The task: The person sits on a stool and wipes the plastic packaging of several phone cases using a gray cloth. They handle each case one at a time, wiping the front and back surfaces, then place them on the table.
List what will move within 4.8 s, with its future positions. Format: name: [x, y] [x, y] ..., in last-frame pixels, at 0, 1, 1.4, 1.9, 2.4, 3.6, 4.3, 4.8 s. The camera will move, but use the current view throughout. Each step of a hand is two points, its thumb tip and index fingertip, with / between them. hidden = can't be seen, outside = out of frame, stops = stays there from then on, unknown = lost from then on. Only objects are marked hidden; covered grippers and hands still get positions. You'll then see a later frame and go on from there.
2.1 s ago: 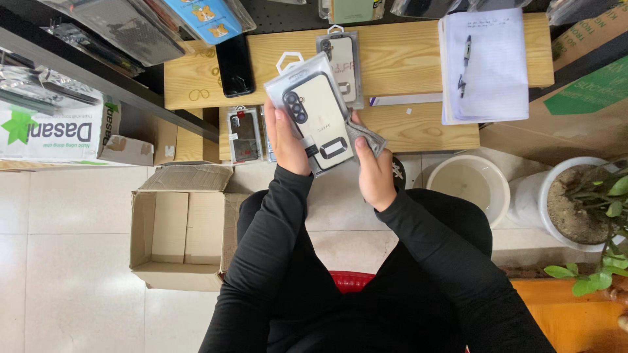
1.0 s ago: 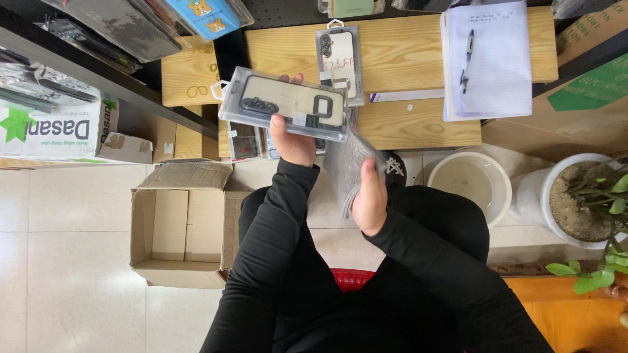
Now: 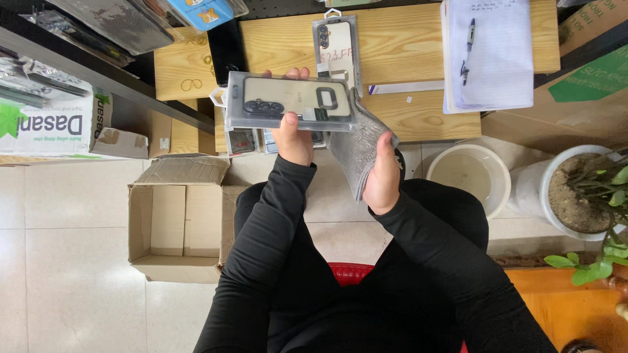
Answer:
clear phone case package with white IRIS back: [291, 102] [292, 108] [280, 98] [291, 107] [325, 108] [309, 105] [306, 104] [342, 124]
gray cloth: [359, 147] [364, 126] [355, 138] [362, 128] [332, 142] [312, 167] [371, 130] [373, 91]
left hand: [292, 116]/[268, 73] [260, 106]/[301, 88] [255, 98]/[284, 75] [246, 108]/[297, 74] [300, 109]/[341, 98] [292, 96]/[296, 79] [314, 97]/[288, 84] [364, 137]/[337, 96]
right hand: [381, 142]/[368, 119] [365, 141]/[363, 103] [357, 171]/[341, 125] [386, 130]/[372, 117] [315, 189]/[303, 145] [318, 198]/[302, 161] [398, 105]/[385, 105] [373, 121]/[365, 81]

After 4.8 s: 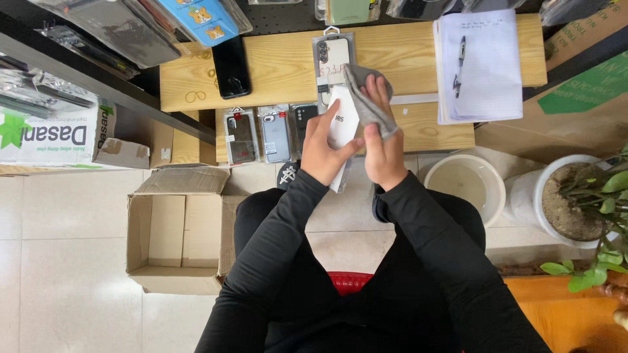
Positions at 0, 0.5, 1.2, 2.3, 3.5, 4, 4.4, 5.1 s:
clear phone case package with white IRIS back: [341, 132] [320, 121] [326, 124] [299, 120] [307, 119] [274, 112] [268, 110] [283, 119]
gray cloth: [371, 101] [326, 148] [378, 115] [314, 153] [325, 146] [311, 169] [352, 148] [349, 143]
left hand: [363, 144]/[336, 106] [318, 112]/[307, 94] [349, 129]/[308, 90] [290, 103]/[281, 93] [302, 109]/[288, 96] [252, 98]/[279, 103] [235, 99]/[256, 104] [248, 125]/[270, 96]
right hand: [371, 129]/[364, 92] [324, 178]/[314, 148] [393, 126]/[390, 106] [313, 183]/[304, 158] [319, 172]/[312, 146] [316, 198]/[302, 177] [375, 146]/[359, 136] [362, 133]/[352, 128]

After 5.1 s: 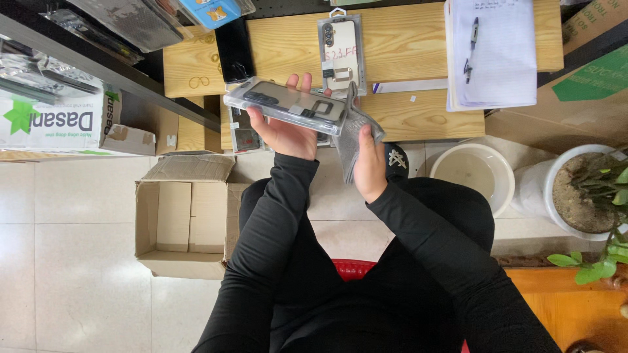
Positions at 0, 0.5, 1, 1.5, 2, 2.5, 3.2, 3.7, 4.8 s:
clear phone case package with white IRIS back: [287, 106] [314, 87] [297, 104] [358, 142] [312, 109] [297, 106] [346, 140] [301, 107] [309, 112]
gray cloth: [354, 130] [374, 129] [344, 141] [363, 96] [320, 143] [359, 134] [356, 113] [314, 157] [350, 122]
left hand: [252, 111]/[275, 83] [270, 89]/[284, 71] [295, 91]/[292, 76] [340, 118]/[356, 100] [261, 91]/[319, 76] [255, 87]/[290, 71] [323, 108]/[349, 108] [253, 89]/[306, 67] [268, 96]/[301, 70]
right hand: [368, 121]/[358, 115] [370, 114]/[371, 115] [353, 141]/[345, 139] [354, 140]/[353, 91] [310, 190]/[295, 154] [394, 137]/[384, 120] [336, 156]/[331, 111] [305, 200]/[286, 171] [356, 143]/[342, 111]

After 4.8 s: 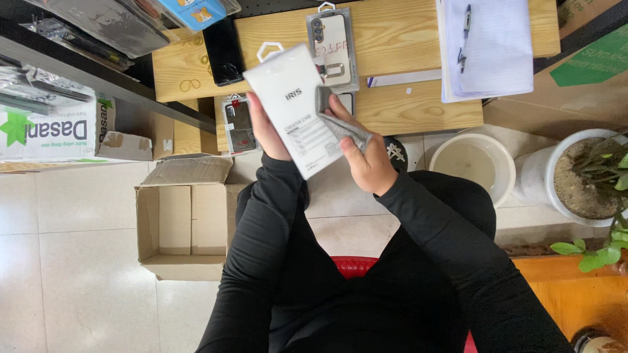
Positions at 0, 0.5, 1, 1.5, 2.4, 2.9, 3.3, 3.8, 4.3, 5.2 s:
clear phone case package with white IRIS back: [298, 111] [256, 98] [275, 103] [262, 99] [293, 109] [337, 126] [296, 105] [317, 114] [328, 125] [321, 104]
gray cloth: [339, 120] [351, 131] [323, 142] [342, 140] [365, 122] [384, 95] [343, 118] [371, 89] [330, 104] [368, 117]
left hand: [255, 97]/[288, 68] [202, 100]/[242, 62] [224, 107]/[251, 71] [219, 117]/[229, 77] [249, 115]/[276, 73] [310, 111]/[320, 80] [249, 99]/[271, 66] [284, 89]/[315, 76] [298, 87]/[327, 78] [339, 126]/[299, 63]
right hand: [346, 140]/[331, 108] [381, 119]/[376, 140] [322, 162]/[316, 133] [355, 141]/[339, 128] [384, 117]/[373, 106] [404, 106]/[401, 88] [348, 136]/[335, 109] [384, 119]/[362, 75] [317, 165]/[303, 120] [385, 113]/[372, 93]

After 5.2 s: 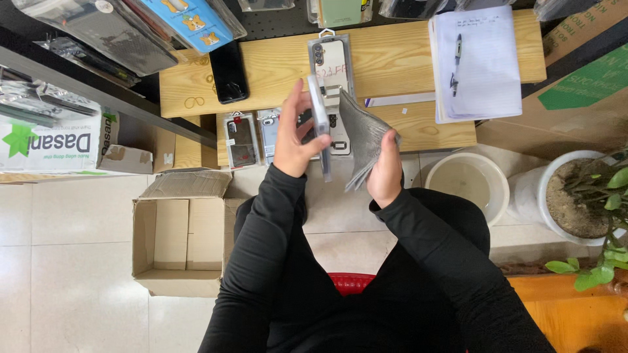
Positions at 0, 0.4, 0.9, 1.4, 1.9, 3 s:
clear phone case package with white IRIS back: [321, 125] [333, 126] [332, 130] [355, 143] [352, 155] [343, 134]
gray cloth: [365, 137] [364, 150] [364, 149] [374, 128] [383, 137] [379, 144]
left hand: [337, 146]/[300, 86] [357, 161]/[320, 92] [357, 161]/[321, 100] [364, 174]/[349, 113] [367, 187]/[353, 121] [365, 168]/[331, 104]
right hand: [381, 134]/[368, 115] [377, 149]/[371, 128] [362, 148]/[357, 122] [377, 136]/[361, 110] [411, 135]/[360, 116] [398, 141]/[366, 116]

